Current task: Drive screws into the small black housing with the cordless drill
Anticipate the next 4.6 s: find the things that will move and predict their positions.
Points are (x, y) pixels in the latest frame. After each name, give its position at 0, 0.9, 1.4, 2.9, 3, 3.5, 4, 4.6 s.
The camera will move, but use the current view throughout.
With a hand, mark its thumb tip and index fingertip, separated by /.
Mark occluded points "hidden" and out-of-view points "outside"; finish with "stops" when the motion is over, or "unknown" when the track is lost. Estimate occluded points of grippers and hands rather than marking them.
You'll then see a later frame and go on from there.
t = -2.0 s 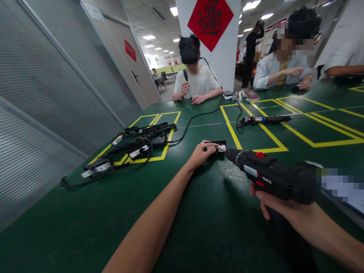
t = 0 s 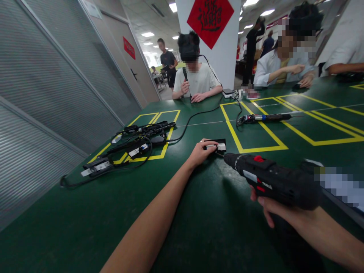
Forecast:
right hand: (259, 193)/(257, 209) (259, 192)/(259, 210) (258, 193)/(273, 223) (255, 194)/(268, 218) (255, 193)/(267, 218) (259, 194)/(254, 201) (259, 193)/(252, 197) (255, 191)/(250, 195)

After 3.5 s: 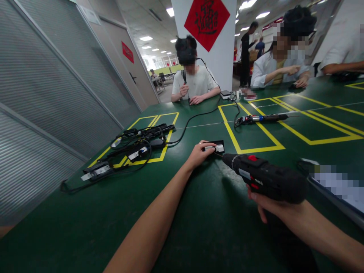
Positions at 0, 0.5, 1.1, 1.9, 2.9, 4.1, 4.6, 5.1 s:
black and red cordless drill: (271, 184) (273, 184) (272, 184) (272, 195) (254, 198) (276, 185) stops
right hand: (254, 194)/(250, 201) (254, 193)/(248, 197) (252, 192)/(247, 196) (257, 202)/(256, 201) (252, 207)/(245, 197) (256, 193)/(252, 196) stops

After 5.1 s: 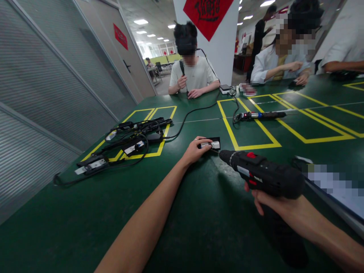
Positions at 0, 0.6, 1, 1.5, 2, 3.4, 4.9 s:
right hand: (253, 188)/(249, 194) (252, 189)/(250, 197) (250, 189)/(263, 212) (248, 190)/(259, 211) (249, 187)/(245, 196) (248, 187)/(255, 210) (250, 186)/(245, 194)

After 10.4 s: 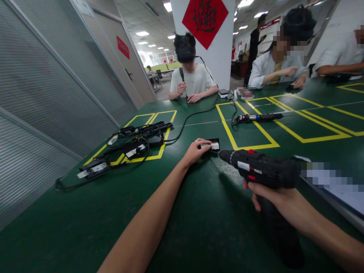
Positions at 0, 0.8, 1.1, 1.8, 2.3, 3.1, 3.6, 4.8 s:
right hand: (249, 183)/(244, 190) (249, 183)/(248, 198) (250, 183)/(245, 192) (250, 182)/(245, 190) (249, 183)/(245, 190) (250, 182)/(250, 198) (250, 183)/(247, 194) (251, 180)/(246, 188)

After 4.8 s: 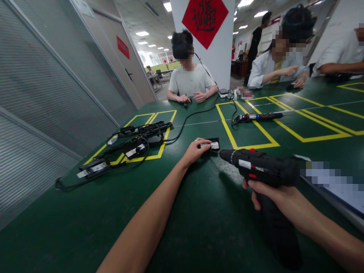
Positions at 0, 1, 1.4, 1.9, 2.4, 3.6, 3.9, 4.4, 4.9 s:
black and red cordless drill: (268, 174) (268, 174) (268, 174) (268, 174) (268, 174) (268, 174) (268, 174) (267, 174) (262, 182)
right hand: (251, 179)/(246, 187) (250, 182)/(246, 190) (249, 180)/(244, 187) (249, 181)/(245, 191) (250, 182)/(247, 192) (249, 180)/(246, 190) (249, 180)/(246, 191) (250, 181)/(244, 190) (251, 189)/(246, 177)

